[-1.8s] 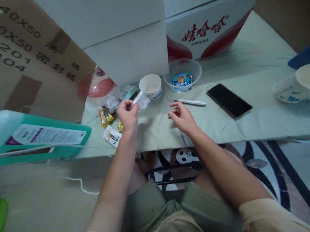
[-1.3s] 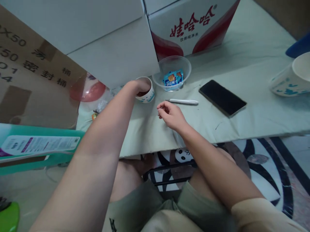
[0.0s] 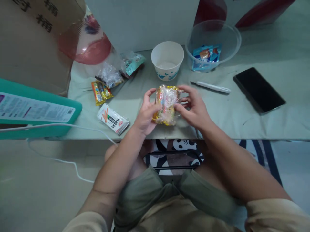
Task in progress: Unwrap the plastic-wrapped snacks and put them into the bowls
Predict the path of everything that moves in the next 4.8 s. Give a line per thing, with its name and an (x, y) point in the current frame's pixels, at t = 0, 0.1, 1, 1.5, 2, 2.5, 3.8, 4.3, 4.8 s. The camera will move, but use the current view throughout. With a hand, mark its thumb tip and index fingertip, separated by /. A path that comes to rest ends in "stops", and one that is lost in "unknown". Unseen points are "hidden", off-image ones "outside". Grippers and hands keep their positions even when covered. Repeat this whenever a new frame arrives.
bunch of gold snack bars: (166, 105) (168, 108) (158, 97) (154, 91) (152, 94) (164, 104) (164, 103) (162, 103) (172, 110)
clear plastic wrap sheet: (167, 104) (168, 108) (159, 96) (155, 90) (152, 92) (164, 103) (165, 98) (157, 92) (159, 105)
white utility knife: (211, 87) (211, 87) (190, 85) (170, 100) (191, 93) (203, 93) stops
left hand: (160, 103)/(157, 89) (167, 108)/(161, 90) (161, 104)/(154, 93) (158, 99)/(151, 91) (156, 96)/(141, 83) (158, 104)/(157, 91) (148, 106)/(150, 93) (152, 119)/(150, 120) (138, 118)/(127, 123)
right hand: (173, 106)/(173, 91) (172, 109)/(167, 101) (191, 92)/(189, 92) (172, 106)/(170, 104) (192, 99)/(191, 94) (171, 117)/(167, 102) (177, 112)/(177, 94) (171, 119)/(160, 106) (188, 118)/(196, 120)

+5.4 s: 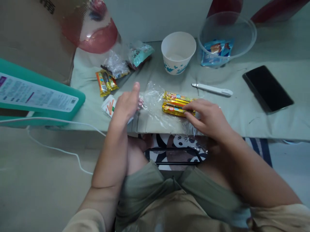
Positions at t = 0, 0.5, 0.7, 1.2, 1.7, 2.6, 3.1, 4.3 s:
bunch of gold snack bars: (177, 105) (175, 101) (185, 96) (239, 68) (218, 46) stops
clear plastic wrap sheet: (159, 106) (164, 109) (162, 99) (171, 103) (169, 99) (175, 103) (186, 102) (179, 108)
left hand: (141, 87)/(141, 102) (162, 111)/(156, 115) (158, 95)/(149, 107) (135, 87)/(133, 92) (132, 84)/(130, 90) (132, 102)/(134, 95) (155, 103)/(158, 105) (152, 101)/(145, 109)
right hand: (184, 113)/(180, 114) (175, 114)/(174, 88) (175, 108)/(181, 82) (215, 71)/(232, 56) (218, 69)/(221, 56) (226, 112)/(221, 115) (229, 138)/(229, 105) (212, 113)/(212, 108)

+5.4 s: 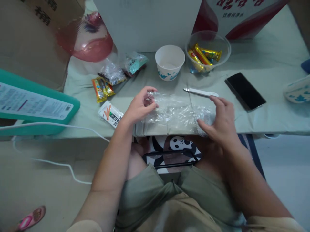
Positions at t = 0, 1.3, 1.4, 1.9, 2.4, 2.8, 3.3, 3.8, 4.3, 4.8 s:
clear plastic wrap sheet: (175, 112) (170, 104) (172, 106) (174, 115) (166, 106) (175, 106) (174, 113) (178, 110) (183, 117) (188, 75)
left hand: (156, 105)/(156, 92) (165, 105)/(167, 98) (161, 104)/(165, 102) (161, 101)/(156, 93) (155, 100)/(148, 88) (175, 104)/(167, 102) (166, 101)/(165, 103) (165, 113)/(167, 102) (183, 120)/(182, 112) (166, 108)/(167, 109)
right hand: (198, 118)/(206, 95) (177, 102)/(174, 99) (179, 102)/(177, 105) (183, 104)/(181, 110) (180, 108)/(186, 81) (176, 109)/(175, 104) (187, 114)/(183, 109) (186, 113)/(188, 103) (185, 117)/(186, 114) (180, 81)/(187, 79)

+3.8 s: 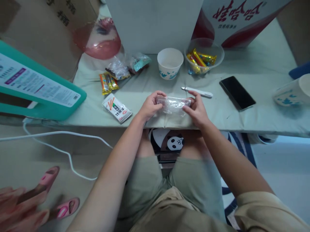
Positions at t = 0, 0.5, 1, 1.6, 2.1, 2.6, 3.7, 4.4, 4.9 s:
clear plastic wrap sheet: (174, 105) (178, 109) (183, 73) hidden hidden hidden hidden hidden hidden
white utility knife: (198, 92) (198, 92) (198, 92) (198, 92) (198, 92) (198, 92) (187, 110) (205, 97) (205, 97)
bunch of mint-green snack packets: (139, 63) (139, 63) (139, 63) (139, 63) (142, 76) (169, 100) (173, 101) (169, 103) (173, 105)
clear plastic wrap sheet: (138, 62) (138, 62) (138, 62) (138, 62) (140, 75) (169, 99) (172, 100) (162, 98) (167, 103)
left hand: (162, 107)/(165, 97) (178, 111)/(177, 106) (163, 102)/(164, 103) (163, 105)/(163, 106) (150, 102)/(151, 106) (164, 103)/(163, 95) (170, 107)/(171, 104) (151, 97)/(150, 97) (138, 97)/(139, 100)
right hand: (181, 107)/(184, 99) (179, 108)/(181, 107) (177, 77)/(183, 76) (144, 59)/(144, 50) (145, 84)/(138, 70) (171, 118)/(174, 98) (190, 115)/(192, 125) (183, 105)/(169, 94) (204, 109)/(197, 111)

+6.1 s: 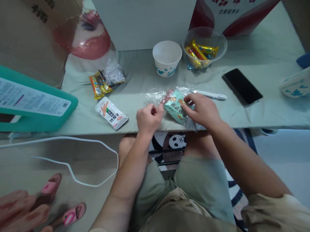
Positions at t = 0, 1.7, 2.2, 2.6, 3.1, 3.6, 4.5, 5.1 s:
bunch of mint-green snack packets: (176, 106) (203, 41) (196, 47) (198, 48) (201, 49) stops
clear plastic wrap sheet: (170, 102) (173, 102) (174, 102) (175, 103) (169, 104) (173, 111) (180, 118) (175, 121)
left hand: (161, 105)/(156, 115) (147, 98)/(147, 102) (148, 99)/(147, 102) (149, 98)/(148, 102) (150, 100)/(149, 103) (145, 110)/(142, 102) (155, 101)/(148, 99) (150, 100)/(146, 97)
right hand: (182, 105)/(183, 104) (193, 44)/(208, 31) (191, 54)/(200, 31) unknown

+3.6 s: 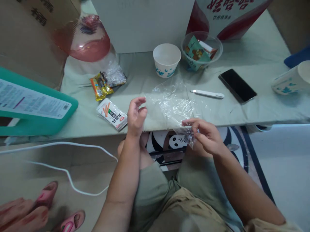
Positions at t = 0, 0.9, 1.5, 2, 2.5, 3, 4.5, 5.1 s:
clear plastic wrap sheet: (175, 110) (182, 115) (177, 120) (174, 121) (169, 119) (173, 121) (165, 116) (168, 113)
left hand: (149, 108)/(145, 101) (157, 100)/(151, 99) (152, 100)/(148, 97) (156, 106)/(156, 96) (152, 108)/(154, 96) (151, 106)/(152, 92) (156, 104)/(154, 104) (156, 105)/(157, 107)
right hand: (192, 133)/(193, 136) (218, 126)/(228, 117) (203, 136)/(210, 122) (187, 125)/(187, 116) (179, 113)/(182, 107) (177, 112)/(176, 104) (171, 115)/(175, 114) (179, 106)/(179, 106)

